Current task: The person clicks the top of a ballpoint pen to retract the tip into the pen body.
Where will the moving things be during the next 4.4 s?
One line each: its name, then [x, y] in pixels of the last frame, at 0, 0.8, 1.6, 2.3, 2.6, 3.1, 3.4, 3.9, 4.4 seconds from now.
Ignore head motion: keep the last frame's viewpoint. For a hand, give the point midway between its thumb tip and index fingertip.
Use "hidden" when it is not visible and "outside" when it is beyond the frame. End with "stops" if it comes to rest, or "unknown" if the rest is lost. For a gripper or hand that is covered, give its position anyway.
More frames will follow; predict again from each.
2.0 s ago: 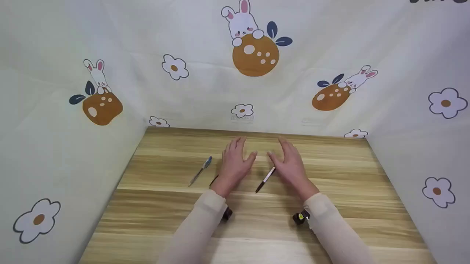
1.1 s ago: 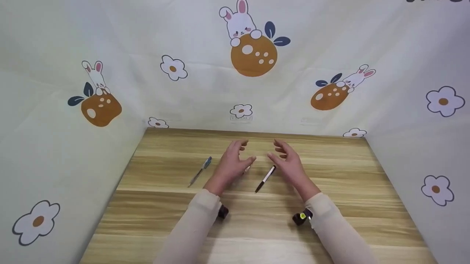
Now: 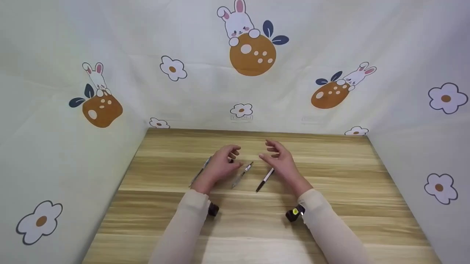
left hand: [238, 158] [227, 159] [215, 161] [204, 164] [202, 167] [198, 169] [198, 172] stops
right hand: [261, 149] [249, 150] [239, 151] [232, 151] [229, 151] [225, 151] [222, 152] [217, 153] [216, 154]

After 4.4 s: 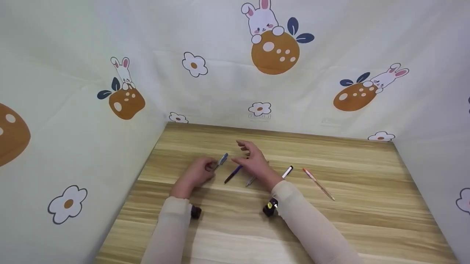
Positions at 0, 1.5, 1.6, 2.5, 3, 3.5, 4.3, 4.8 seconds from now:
clear pen with light blue top: [216, 166] [227, 159] [230, 157] [244, 157] [253, 158] [261, 158] [268, 160] [270, 160]
left hand: [212, 171] [222, 165] [224, 165] [239, 165] [248, 166] [256, 167] [264, 169] [267, 169]
right hand: [232, 152] [241, 150] [243, 149] [254, 146] [259, 146] [265, 145] stops

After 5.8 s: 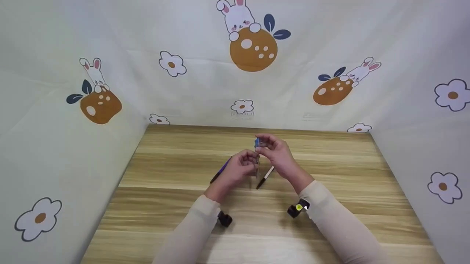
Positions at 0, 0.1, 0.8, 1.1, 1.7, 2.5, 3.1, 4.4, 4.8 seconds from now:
clear pen with light blue top: [257, 157] [257, 157] [257, 157] [256, 157] [251, 155] [240, 155] [232, 155] [214, 157] [211, 158]
left hand: [255, 165] [255, 165] [254, 165] [253, 165] [248, 163] [236, 162] [228, 161] [210, 163] [206, 164]
right hand: [252, 145] [252, 144] [254, 143] [253, 144] [251, 143] [246, 144] [240, 145] [228, 148] [225, 148]

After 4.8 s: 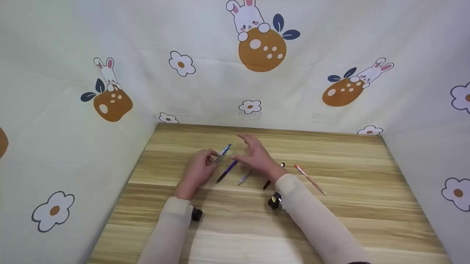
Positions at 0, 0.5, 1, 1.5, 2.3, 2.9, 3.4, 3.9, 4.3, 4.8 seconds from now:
clear pen with light blue top: [218, 158] [212, 158] [208, 160] stops
left hand: [213, 163] [207, 163] [205, 164] [202, 164] [201, 164] [204, 161] [212, 163] [219, 167] [223, 171] [226, 173]
right hand: [232, 148] [228, 148] [226, 150] [222, 151] [224, 152] [232, 152] [237, 153] [242, 153] stops

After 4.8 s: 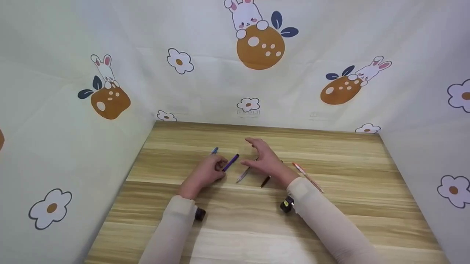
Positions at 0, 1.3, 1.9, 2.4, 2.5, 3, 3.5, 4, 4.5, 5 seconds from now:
purple pen with black ends: [227, 166] [228, 167] [238, 160] [246, 158] [248, 157] [255, 155] [259, 157] stops
left hand: [224, 171] [223, 171] [232, 166] [241, 164] [243, 164] [251, 164] [255, 166] stops
right hand: [240, 152] [243, 153] [248, 148] [254, 142] [255, 142] stops

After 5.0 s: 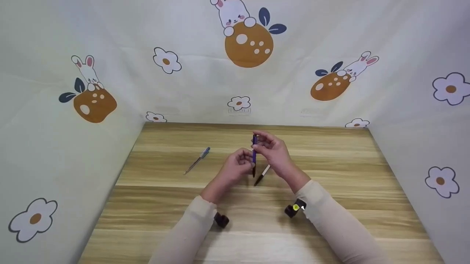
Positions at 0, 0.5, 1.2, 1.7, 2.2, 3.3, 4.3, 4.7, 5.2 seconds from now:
purple pen with black ends: [254, 155] [256, 155] [255, 154] [254, 154] [249, 155] [236, 153] [220, 156] [216, 158] [212, 160]
left hand: [251, 163] [252, 163] [252, 163] [250, 163] [245, 163] [230, 161] [216, 161] [212, 163] [209, 165]
right hand: [250, 141] [251, 140] [252, 140] [250, 140] [249, 141] [244, 144] [233, 146] stops

